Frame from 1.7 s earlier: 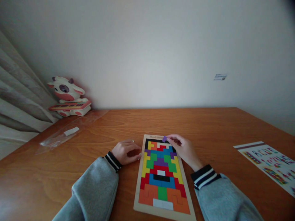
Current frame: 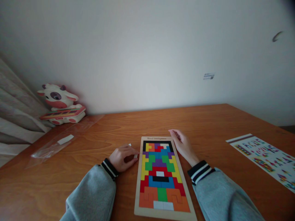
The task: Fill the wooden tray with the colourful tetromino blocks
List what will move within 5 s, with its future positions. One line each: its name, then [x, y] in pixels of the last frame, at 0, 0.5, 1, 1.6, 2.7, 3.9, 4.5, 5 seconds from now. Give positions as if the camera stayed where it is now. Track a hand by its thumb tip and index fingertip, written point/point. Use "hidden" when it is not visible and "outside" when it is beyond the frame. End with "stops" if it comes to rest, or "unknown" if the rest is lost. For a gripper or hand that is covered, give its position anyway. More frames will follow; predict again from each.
small white block: [136, 156] hidden hidden hidden [148, 136] [159, 143] [158, 145] [157, 147]
left hand: [136, 158]/[140, 154] [135, 153]/[141, 152] [147, 156]/[159, 157] [147, 158]/[159, 156] [148, 135]/[148, 135] [158, 147]/[160, 148] [154, 151]/[159, 147] [155, 151]/[157, 147]
right hand: [171, 132]/[169, 131] [167, 137]/[166, 137] [169, 136]/[165, 137] [164, 139]/[162, 139] [166, 140]/[164, 140] [161, 142]/[159, 141] [159, 147]/[156, 146] [159, 145]/[158, 145]

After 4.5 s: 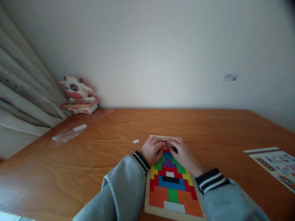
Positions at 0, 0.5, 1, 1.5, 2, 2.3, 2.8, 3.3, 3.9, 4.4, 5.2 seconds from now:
small white block: [136, 141] [136, 141] [136, 141] hidden hidden hidden hidden [170, 142] [168, 145] stops
left hand: [162, 149]/[167, 147] [162, 149]/[166, 146] [163, 150]/[165, 147] [141, 138]/[134, 140] [140, 137]/[137, 141] [142, 138]/[140, 143] [161, 145]/[161, 154] [156, 149]/[156, 140] stops
right hand: [168, 146]/[164, 145] [167, 145]/[166, 144] [167, 145]/[166, 146] [181, 135]/[180, 137] [182, 135]/[182, 139] [181, 135]/[180, 137] [164, 152]/[162, 149] [173, 142]/[171, 141] [169, 144]/[168, 143] [167, 145]/[168, 144] [167, 140]/[171, 146]

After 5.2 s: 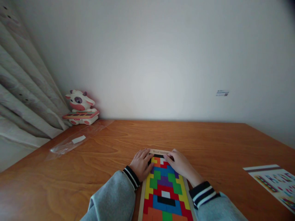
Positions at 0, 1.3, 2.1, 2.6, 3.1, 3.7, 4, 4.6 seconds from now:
wooden puzzle tray: [165, 188] [165, 188] [165, 188] [154, 161] [153, 150] [155, 150] stops
purple block: [171, 163] [171, 163] [171, 163] [163, 142] [162, 132] [161, 130] stops
small white block: [162, 161] [162, 161] [162, 161] [154, 141] [153, 132] stops
small white block: [165, 160] [164, 159] [164, 159] [158, 140] [158, 131] stops
bunch of colourful tetromino blocks: [165, 193] [165, 193] [165, 193] [154, 162] [153, 150] [155, 152] stops
left hand: [153, 164]/[154, 155] [129, 160]/[127, 149] [140, 180]/[145, 170] [139, 150]/[144, 148] [141, 144]/[143, 144] [144, 148]/[145, 146] [143, 148]/[146, 145] [149, 155]/[146, 146]
right hand: [165, 154]/[168, 161] [184, 166]/[186, 154] [179, 172]/[176, 164] [170, 152]/[170, 147] [172, 145]/[168, 144] [170, 148]/[168, 144] [168, 151]/[169, 144] [169, 151]/[170, 145]

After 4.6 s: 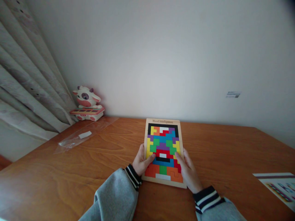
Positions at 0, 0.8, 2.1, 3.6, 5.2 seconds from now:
wooden puzzle tray: [164, 152] [164, 152] [171, 146] [144, 156] [173, 144]
purple block: [171, 130] [172, 131] [166, 128] hidden hidden
bunch of colourful tetromino blocks: [163, 154] [163, 155] [170, 146] hidden [144, 157]
left hand: [155, 154]/[152, 145] [151, 157]/[152, 146] [151, 150]/[152, 149] [132, 146]/[132, 145] [136, 148]/[137, 149]
right hand: [176, 152]/[176, 146] [177, 154]/[176, 146] [191, 149]/[186, 142] [156, 156]/[159, 148] [188, 151]/[185, 148]

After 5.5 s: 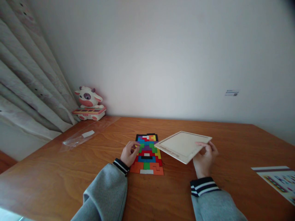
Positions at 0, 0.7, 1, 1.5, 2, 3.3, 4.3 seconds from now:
wooden puzzle tray: [184, 145] [189, 144] [187, 148] [173, 159] [179, 159] [172, 141] [154, 173]
bunch of colourful tetromino blocks: [147, 154] [147, 154] [147, 154] [144, 155] [145, 156] [145, 163] [145, 163]
orange block: [158, 171] [158, 171] [158, 171] [149, 178] [146, 183] stops
left hand: [139, 146]/[140, 146] [140, 147]/[141, 148] [140, 148]/[141, 148] [140, 151]/[141, 144] [144, 161]/[146, 150] [145, 159]/[148, 146] [131, 138]/[137, 141]
right hand: [194, 147]/[196, 144] [204, 147]/[206, 144] [202, 148]/[200, 144] [185, 154]/[182, 146] [190, 152]/[191, 146] [186, 150]/[178, 145] [168, 163]/[164, 158]

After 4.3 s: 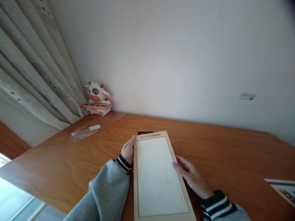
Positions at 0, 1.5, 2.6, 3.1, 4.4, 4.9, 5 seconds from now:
wooden puzzle tray: [158, 172] [182, 167] [180, 165] stops
bunch of colourful tetromino blocks: [145, 133] [144, 154] [144, 149] stops
orange block: [149, 181] [149, 181] [151, 177] [151, 170] [168, 164] [170, 175] [170, 175]
printed pattern sheet: [285, 190] [285, 190] [285, 190] [285, 190] [285, 190] outside [279, 190]
left hand: [137, 135]/[142, 138] [137, 139]/[138, 136] [142, 181]/[146, 163] [151, 177]/[153, 171] [165, 165]/[166, 164] [167, 174]/[170, 175] [166, 174]/[169, 175]
right hand: [173, 164]/[169, 158] [194, 159]/[194, 157] [151, 180]/[149, 172] [153, 171]/[150, 173] [210, 159]/[212, 153] [230, 172]/[241, 181] [214, 162]/[228, 172]

